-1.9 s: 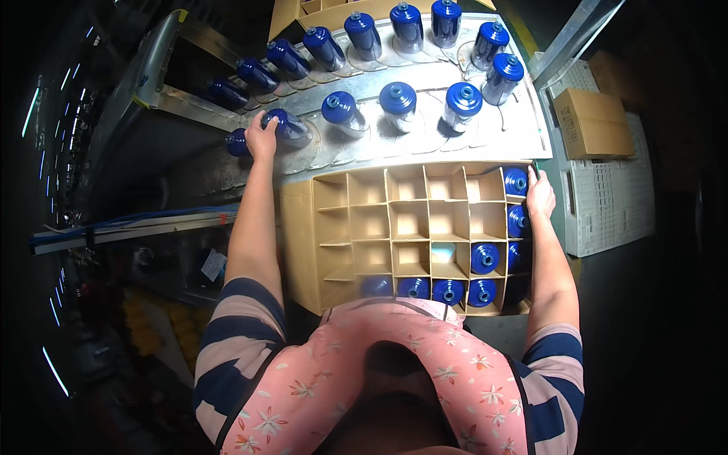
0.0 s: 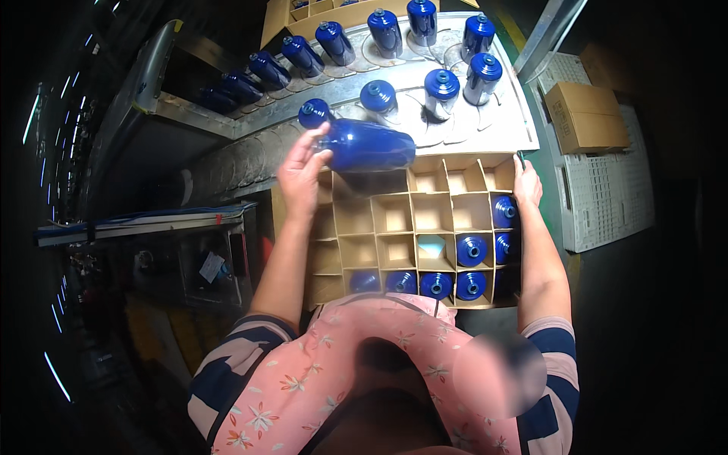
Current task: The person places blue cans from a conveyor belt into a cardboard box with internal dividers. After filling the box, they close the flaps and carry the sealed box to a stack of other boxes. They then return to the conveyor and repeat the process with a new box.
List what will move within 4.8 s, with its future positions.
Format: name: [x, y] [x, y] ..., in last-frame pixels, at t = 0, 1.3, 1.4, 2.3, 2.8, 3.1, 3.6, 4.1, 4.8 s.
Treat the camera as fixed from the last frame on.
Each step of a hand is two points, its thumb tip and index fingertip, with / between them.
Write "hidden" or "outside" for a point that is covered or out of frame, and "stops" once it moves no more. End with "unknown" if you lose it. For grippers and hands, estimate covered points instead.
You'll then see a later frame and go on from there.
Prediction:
blue glass bottle: [366, 147] [381, 25] stops
blue glass bottle: [505, 210] [505, 210] [496, 209] [505, 211] [504, 191] [413, 101] [430, 22] stops
blue glass bottle: [364, 282] [363, 275] [359, 276] [271, 194] [325, 121] [444, 20] stops
blue glass bottle: [400, 283] [400, 283] [400, 283] [400, 283] [400, 283] [400, 283] [400, 283] [400, 275] [327, 226]
green marker pen: [520, 159] [519, 163] [510, 181] [520, 199] [569, 204] [482, 99] [440, 94] [507, 250] [487, 237]
left hand: [330, 151]/[324, 127] [344, 275]/[351, 265] [345, 280]/[351, 270] [268, 193]/[259, 173] [325, 120]/[317, 106] [298, 170]/[296, 159] [324, 230]/[324, 220] [390, 277]/[407, 272] [332, 202]/[332, 181]
right hand: [518, 157]/[523, 166] [510, 169]/[510, 165] [504, 188]/[506, 186] [516, 208]/[522, 194] [540, 197]/[547, 187] [448, 112]/[456, 99] [433, 104]/[435, 101] [498, 252]/[500, 242] [479, 244]/[486, 231]

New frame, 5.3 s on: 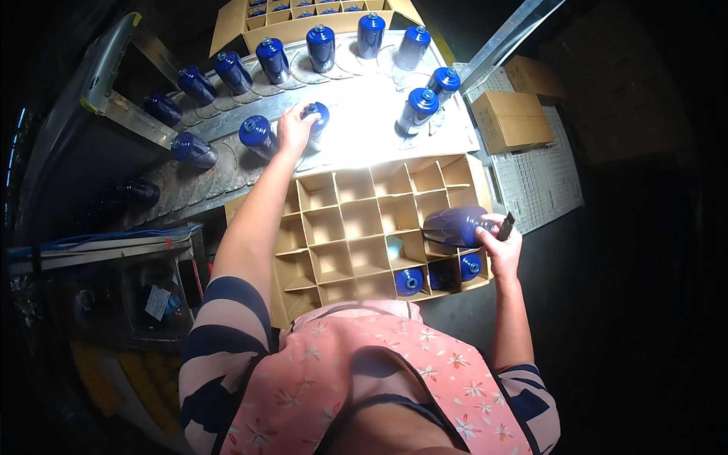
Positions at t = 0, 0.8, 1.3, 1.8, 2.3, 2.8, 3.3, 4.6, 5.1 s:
blue glass bottle: [314, 121] [459, 78] stops
blue glass bottle: [457, 226] [409, 113] [424, 45] stops
blue glass bottle: [467, 233] [467, 233] [467, 233] [467, 233] [457, 204] [410, 117] [341, 99] [393, 107] [393, 107]
blue glass bottle: [470, 266] [470, 266] [470, 266] [470, 266] [464, 232] [468, 238] [479, 157] [428, 101] [428, 101]
blue glass bottle: [444, 275] [444, 275] [444, 275] [444, 275] [444, 275] [444, 275] [444, 275] [444, 275] [458, 248]
blue glass bottle: [409, 281] [409, 281] [409, 281] [409, 281] [409, 281] [409, 281] [409, 281] [446, 248] [453, 238]
blue glass bottle: [193, 150] [193, 150] [276, 113] [430, 93] stops
green marker pen: [506, 226] [439, 96] [493, 230] [470, 227] [457, 235] [471, 240] [524, 173] [471, 238] [451, 247]
left hand: [316, 118]/[310, 103] [210, 152]/[195, 141] [259, 117]/[254, 105] [382, 145]/[388, 135] [442, 211]/[449, 203] [355, 120]/[352, 102] [323, 102]/[319, 87] [419, 259]/[433, 252] [411, 238]/[418, 221]
right hand: [478, 231]/[482, 219] [421, 101]/[424, 93] [482, 227]/[479, 225] [463, 230]/[461, 229] [450, 242]/[458, 230] [462, 246]/[469, 238] [495, 172]/[502, 163] [466, 238]/[462, 233] [447, 254]/[450, 242]

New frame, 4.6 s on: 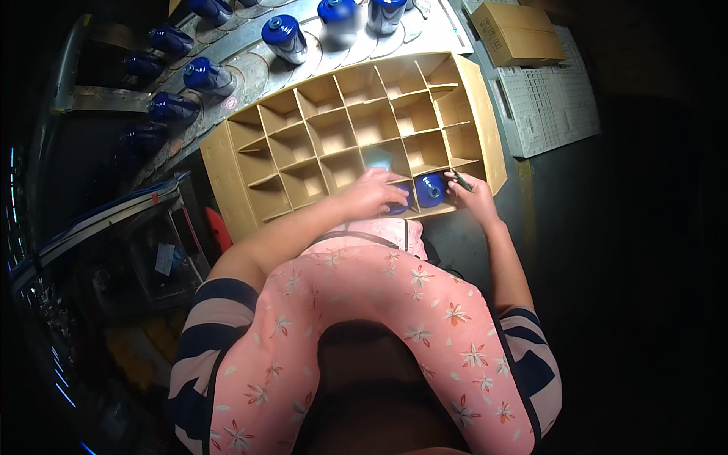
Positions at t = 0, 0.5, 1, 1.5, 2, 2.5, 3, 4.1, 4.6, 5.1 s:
cardboard box with dividers: [355, 148] [355, 148] [355, 148] [355, 148] [355, 148] [355, 148] [355, 148] [383, 161] [346, 203] [343, 196]
blue glass bottle: [430, 190] [427, 191] [365, 91] [309, 23] outside outside outside hidden hidden hidden
blue glass bottle: [397, 199] [339, 202] [174, 194] [175, 225] [167, 193] [133, 176] [138, 121] hidden hidden hidden
blue glass bottle: [209, 77] [209, 77] [209, 77] [209, 77] [292, 17] [318, 19] [334, 14] hidden hidden hidden
green marker pen: [461, 180] [431, 191] [434, 66] outside [306, 1] outside [460, 119] [523, 250] [450, 286] [468, 245]
left hand: [390, 207]/[407, 198] [352, 186]/[358, 165] [170, 216]/[153, 204] [162, 252]/[148, 245] [151, 223]/[140, 219] [119, 194]/[110, 191] [139, 115]/[132, 112] [258, 312]/[252, 305] [265, 328]/[261, 320] [335, 323]/[339, 313]
right hand: [454, 179]/[449, 173] [426, 199]/[431, 185] [388, 83]/[390, 67] [300, 11]/[312, 3] [294, 12]/[301, 4] [311, 8]/outside [450, 120]/[453, 117] [506, 217]/[496, 213] [440, 292]/[443, 287] [449, 259]/[460, 243]

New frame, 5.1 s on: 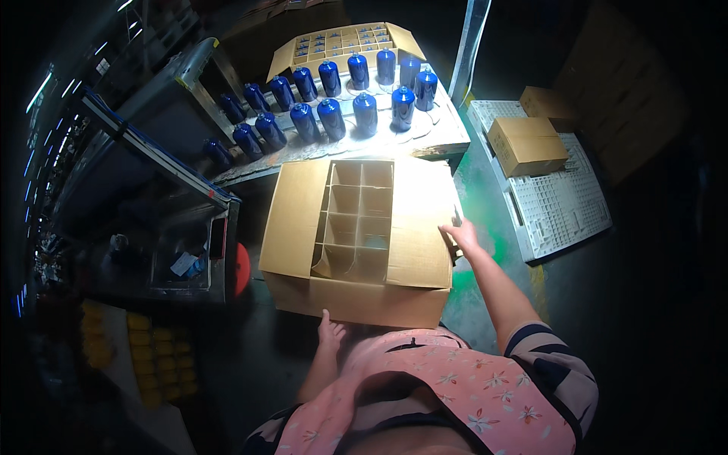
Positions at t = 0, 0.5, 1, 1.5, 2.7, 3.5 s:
cardboard box with dividers: [359, 237] [361, 268] [370, 236] [376, 247] [531, 259] [552, 173]
green marker pen: [457, 217] [471, 194] [475, 189] [491, 254] [624, 299] [624, 182]
left hand: [323, 308]/[329, 314] [327, 320]/[328, 319] [391, 287]/[363, 290] [383, 357]/[389, 348] [586, 331]/[571, 312] [581, 145]/[568, 138]
right hand: [441, 227]/[452, 223] [459, 201]/[462, 200] [466, 197]/[471, 200] [483, 268]/[481, 258] [620, 302]/[617, 286] [619, 178]/[617, 176]

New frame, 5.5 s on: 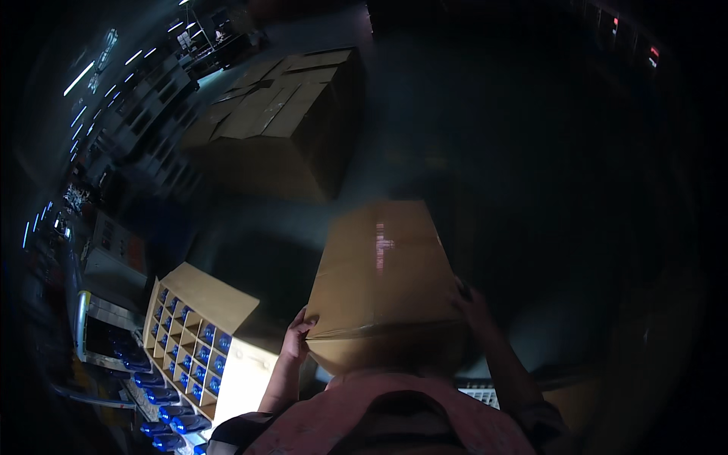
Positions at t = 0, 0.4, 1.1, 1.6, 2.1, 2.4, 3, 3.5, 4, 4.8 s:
cardboard box with dividers: [383, 279] [406, 138] [374, 29] [314, 18] [309, 33] [312, 23] [302, 30] [300, 35] [300, 32] outside
green marker pen: hidden [466, 121] [415, 9] outside [358, 7] [354, 14] [350, 14] [337, 13] [322, 13] outside
left hand: [312, 324]/[314, 305] [349, 114]/[352, 112] [355, 11]/[348, 12] [316, 3]/[308, 7] [323, 16]/[321, 21] [327, 8]/[325, 9] [312, 11]/[306, 12] [319, 15]/[319, 15] [307, 23]/[309, 27] outside
right hand: [449, 299]/[451, 283] [452, 120]/[458, 121] [408, 9]/[409, 10] outside [356, 7]/[355, 9] [353, 13]/[353, 16] [349, 14]/[349, 16] [333, 15]/[332, 17] [322, 10]/[320, 16] outside

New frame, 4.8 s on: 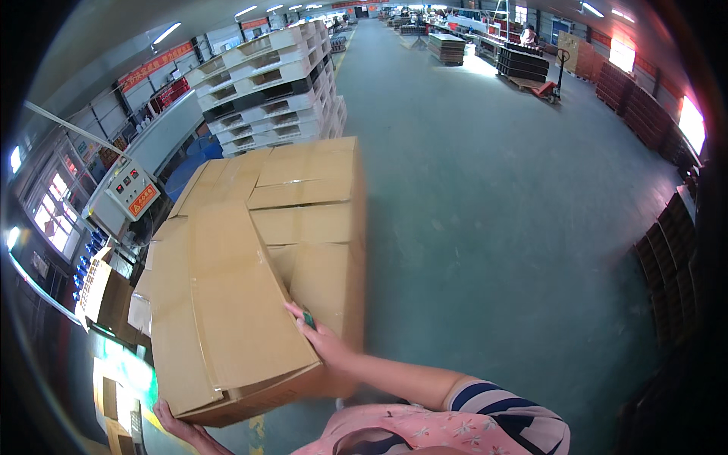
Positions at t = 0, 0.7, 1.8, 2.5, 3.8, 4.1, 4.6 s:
cardboard box with dividers: [227, 313] [325, 164] [324, 122] [319, 135] [326, 145] stops
green marker pen: [308, 321] [410, 170] [351, 115] [372, 134] [391, 446] outside [193, 447]
left hand: [160, 400]/[161, 396] [245, 210]/[245, 206] [286, 133]/[276, 138] [281, 146]/[272, 155] outside outside outside
right hand: [296, 321]/[285, 306] [404, 165]/[394, 157] [350, 116]/[349, 110] [368, 134]/[365, 136] [396, 454]/[398, 452] outside [197, 454]/outside

